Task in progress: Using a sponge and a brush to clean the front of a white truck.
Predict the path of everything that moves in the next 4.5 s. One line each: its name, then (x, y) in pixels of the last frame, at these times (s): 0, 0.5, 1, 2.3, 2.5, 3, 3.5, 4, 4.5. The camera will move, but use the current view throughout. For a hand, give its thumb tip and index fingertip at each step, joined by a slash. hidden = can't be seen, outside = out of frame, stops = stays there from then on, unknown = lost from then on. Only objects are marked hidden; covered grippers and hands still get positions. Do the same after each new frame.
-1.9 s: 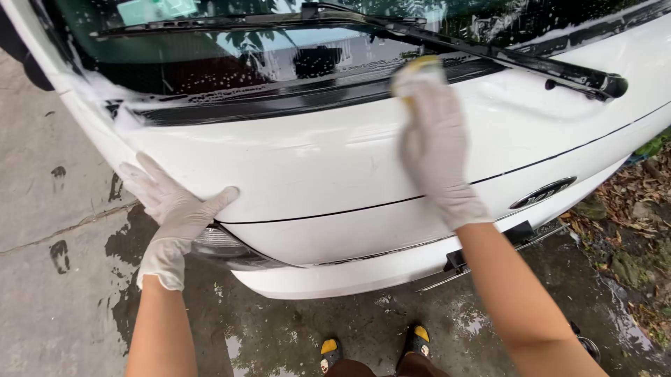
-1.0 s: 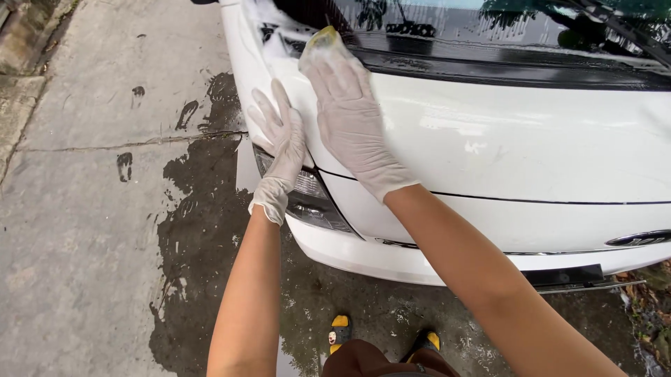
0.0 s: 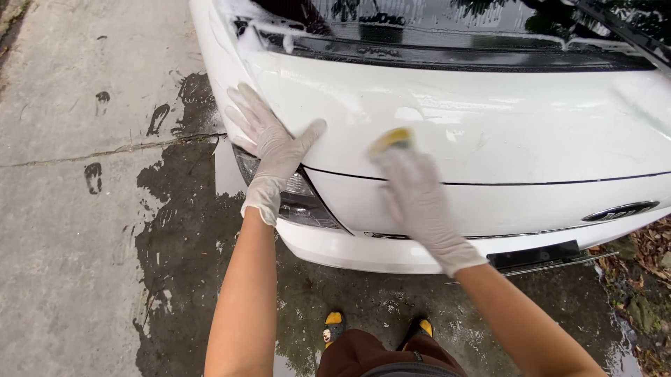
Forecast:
yellow and green sponge: (392, 146) (373, 102) (543, 119) (629, 99) outside (658, 98) (656, 149) outside (662, 182)
left hand: (328, 128)/(241, 87) (323, 115)/(253, 97) (357, 149)/(266, 101) (453, 175)/(367, 133) (499, 170)/(406, 124) (507, 165)/(432, 107) (507, 161)/(432, 105) (514, 158)/(438, 103) (509, 157)/(437, 103)
right hand: (383, 190)/(377, 154) (352, 154)/(353, 113) (507, 143)/(536, 113) (607, 136)/(631, 94) outside (637, 134)/(652, 100) (624, 174)/(644, 150) outside (623, 194)/(669, 178)

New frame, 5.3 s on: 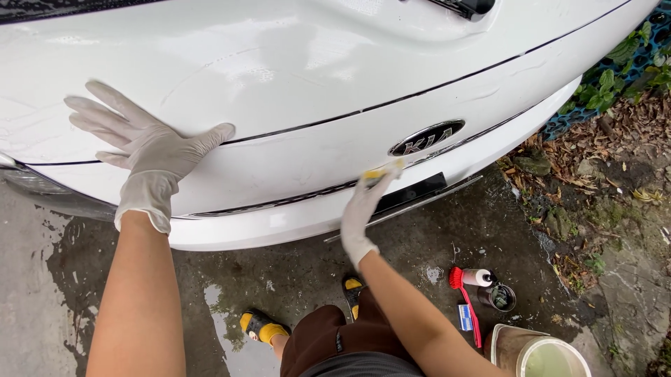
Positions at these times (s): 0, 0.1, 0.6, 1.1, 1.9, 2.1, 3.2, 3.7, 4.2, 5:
yellow and green sponge: (382, 172) (364, 176) (380, 160) (390, 166) (212, 169) (184, 233) (178, 199) (145, 229) (110, 253) (173, 241)
left hand: (229, 128)/(89, 85) (229, 128)/(89, 84) (229, 129)/(89, 84) (230, 125)/(79, 84) (217, 247)/(195, 230) (198, 250)/(180, 232) (196, 210)/(178, 193) (166, 226)/(146, 216) (119, 245)/(101, 238) (174, 239)/(177, 233)
right hand: (364, 180)/(401, 168) (344, 185)/(382, 168) (357, 174)/(386, 153) (374, 171)/(399, 158) (243, 201)/(212, 183) (224, 249)/(201, 231) (132, 117)/(89, 66) (128, 117)/(85, 66) (137, 116)/(84, 65) (148, 110)/(97, 59)

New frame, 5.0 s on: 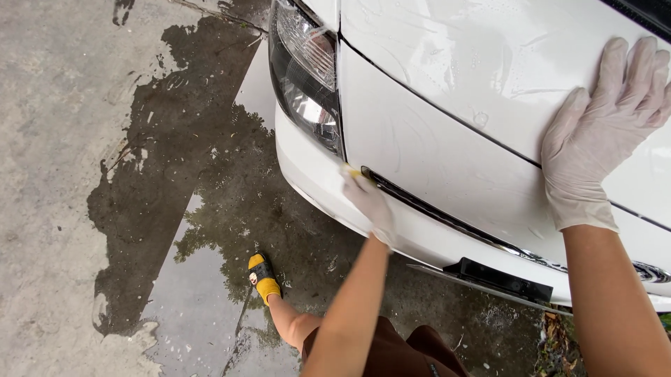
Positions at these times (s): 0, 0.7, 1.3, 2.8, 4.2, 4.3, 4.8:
yellow and green sponge: (353, 175) (382, 170) (444, 180) (554, 94) outside outside outside
left hand: (361, 175)/(357, 171) (394, 173)/(374, 160) (455, 194)/(466, 172) (403, 62)/outside (387, 92)/(341, 1) (386, 92)/outside (383, 89)/(345, 4)
right hand: (580, 98)/(615, 45) (577, 92)/(611, 40) (588, 88)/(626, 33) (517, 101)/(552, 74) outside (670, 69)/outside outside

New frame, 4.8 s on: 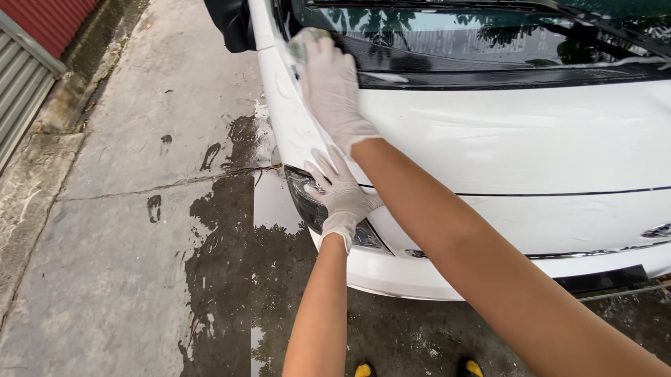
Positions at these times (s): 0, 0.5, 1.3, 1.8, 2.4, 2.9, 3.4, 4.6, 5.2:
yellow and green sponge: (309, 47) (373, 86) (377, 110) outside (430, 159) (617, 153) (359, 125) (333, 114) (614, 92)
right hand: (296, 67)/(308, 33) (375, 106)/(371, 83) (386, 133)/(389, 101) (659, 141)/outside (425, 184)/(428, 152) (588, 169)/(636, 147) (363, 148)/(354, 115) (340, 137)/(329, 99) (595, 108)/(612, 86)

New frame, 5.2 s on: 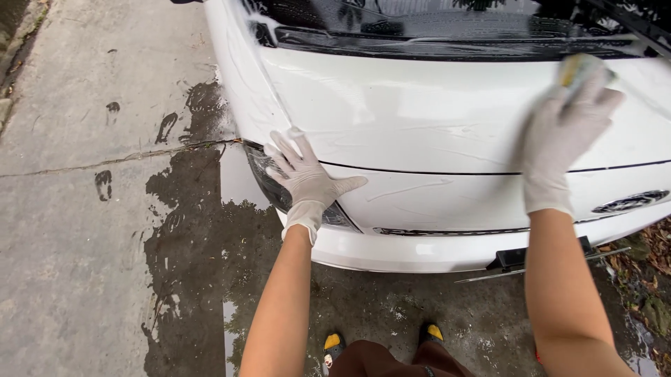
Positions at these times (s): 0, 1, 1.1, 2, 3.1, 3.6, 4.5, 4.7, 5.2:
yellow and green sponge: (583, 75) (288, 91) (298, 121) (408, 146) (626, 89) outside outside (563, 173) outside
left hand: (367, 182)/(291, 129) (350, 174)/(276, 145) (346, 173)/(282, 147) (351, 176)/(272, 149) (511, 193)/(484, 110) (513, 195)/(486, 111) (506, 192)/(478, 108) (507, 191)/(480, 106) (513, 190)/(480, 107)
right hand: (565, 90)/(582, 69) (298, 109)/(285, 72) (309, 141)/(288, 111) (404, 172)/(412, 139) (607, 111)/(635, 78) outside outside (555, 190)/(569, 165) (658, 181)/outside

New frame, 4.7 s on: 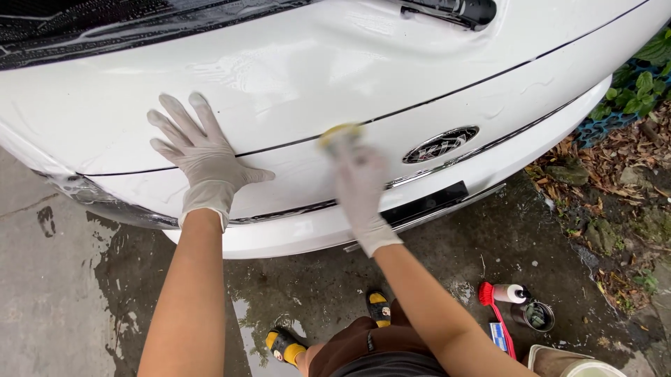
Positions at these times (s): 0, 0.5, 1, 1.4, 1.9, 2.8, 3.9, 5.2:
yellow and green sponge: (341, 140) (460, 114) (473, 118) (382, 174) (461, 157) (381, 191) (388, 188) (273, 214)
right hand: (343, 159)/(337, 131) (441, 127)/(468, 110) (462, 129)/(480, 111) (380, 179)/(394, 168) (456, 153)/(474, 152) (375, 187)/(390, 182) (386, 181)/(395, 181) (272, 212)/(272, 216)

